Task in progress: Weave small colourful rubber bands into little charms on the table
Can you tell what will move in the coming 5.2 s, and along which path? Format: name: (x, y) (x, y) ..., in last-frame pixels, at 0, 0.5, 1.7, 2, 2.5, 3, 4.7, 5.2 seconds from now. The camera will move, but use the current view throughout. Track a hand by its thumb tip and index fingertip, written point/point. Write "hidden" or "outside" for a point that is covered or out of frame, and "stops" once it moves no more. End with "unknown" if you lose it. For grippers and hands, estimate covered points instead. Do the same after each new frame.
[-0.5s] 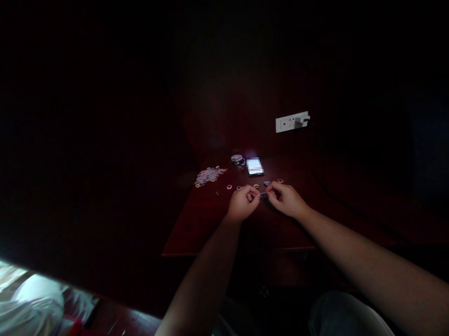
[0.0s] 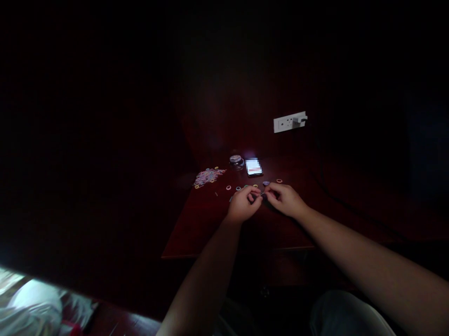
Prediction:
small pale rubber band: (263, 193) (262, 193) (263, 194) (262, 194) (262, 196) (262, 194) (290, 188) hidden
left hand: (260, 198)/(260, 194) (260, 197)/(261, 194) (259, 196)/(259, 195) (259, 196)/(259, 196) (260, 197)/(260, 197) (260, 197)/(260, 196) (242, 191)/(242, 189) (215, 196)/(215, 190)
right hand: (267, 195)/(266, 198) (266, 196)/(265, 199) (267, 195)/(266, 197) (268, 196)/(266, 197) (266, 198)/(265, 198) (267, 196)/(266, 197) (292, 184)/(291, 188) (284, 184)/(282, 187)

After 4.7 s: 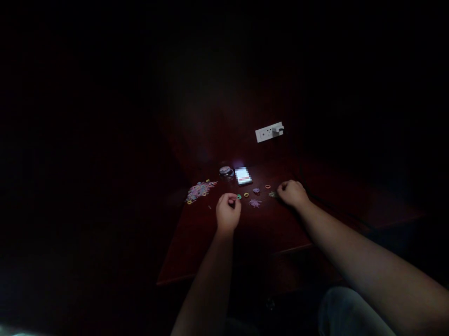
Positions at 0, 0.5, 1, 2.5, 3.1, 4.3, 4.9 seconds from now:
small light green rubber band: (210, 206) (212, 206) (213, 205) (243, 190) stops
left hand: (234, 201)/(234, 199) (208, 209)/(209, 203) (212, 204)/(213, 206) (242, 193)/(242, 192) (239, 193)/(242, 190) (243, 194)/(244, 193) (243, 195)/(243, 194)
right hand: (280, 188)/(279, 192) (272, 189)/(271, 193) (253, 196)/(250, 198) (249, 192)/(249, 194) stops

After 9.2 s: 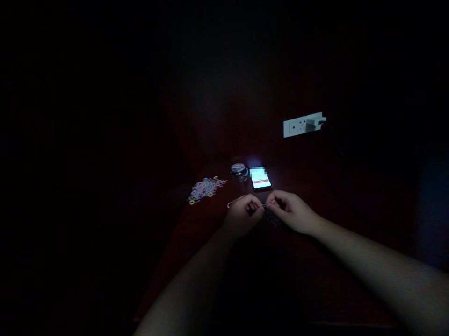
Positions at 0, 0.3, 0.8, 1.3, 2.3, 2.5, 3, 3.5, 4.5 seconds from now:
small light green rubber band: (265, 206) (265, 205) (265, 205) (265, 204) (310, 201) (308, 205) hidden hidden hidden
left hand: (262, 208)/(261, 209) (262, 207)/(261, 208) (261, 206)/(261, 208) (261, 205)/(261, 206) (210, 207)/(214, 204) (205, 211)/(205, 208) (195, 208)/(196, 202) (196, 208)/(195, 201) (198, 202)/(199, 205)
right hand: (267, 205)/(268, 208) (268, 205)/(269, 208) (268, 205)/(269, 208) (269, 205)/(269, 208) (311, 201)/(310, 203) (309, 206)/(308, 207) (310, 205)/(309, 207) (312, 193)/(312, 196) (314, 189)/(314, 192)

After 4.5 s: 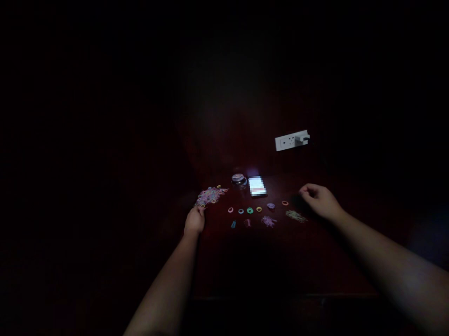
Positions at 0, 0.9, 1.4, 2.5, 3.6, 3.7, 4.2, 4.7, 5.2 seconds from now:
small purple rubber band: (199, 207) (257, 208) (261, 208) stops
left hand: (203, 209)/(204, 211) (254, 207)/(255, 210) (258, 210)/(257, 209) (257, 209)/(257, 212) (257, 210)/(257, 210) (257, 210)/(256, 210) (255, 206)/(255, 207) (259, 211)/(258, 210) (259, 211)/(260, 212)
right hand: (301, 194)/(301, 197) (262, 208)/(261, 210) (262, 207)/(263, 209) (263, 206)/(263, 208) (264, 208)/(265, 210) stops

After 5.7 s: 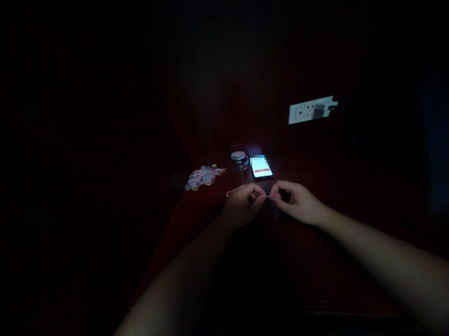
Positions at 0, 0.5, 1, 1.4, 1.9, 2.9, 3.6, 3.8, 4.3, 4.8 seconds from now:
small purple rubber band: (268, 196) (268, 196) (268, 195) (268, 194) (274, 197) (274, 202) (274, 205) hidden hidden hidden
left hand: (264, 196)/(264, 197) (263, 195)/(264, 198) (264, 195)/(264, 196) (264, 197)/(264, 199) (263, 198)/(265, 199) (263, 196)/(264, 197) (240, 187)/(244, 187) (223, 187)/(216, 181) stops

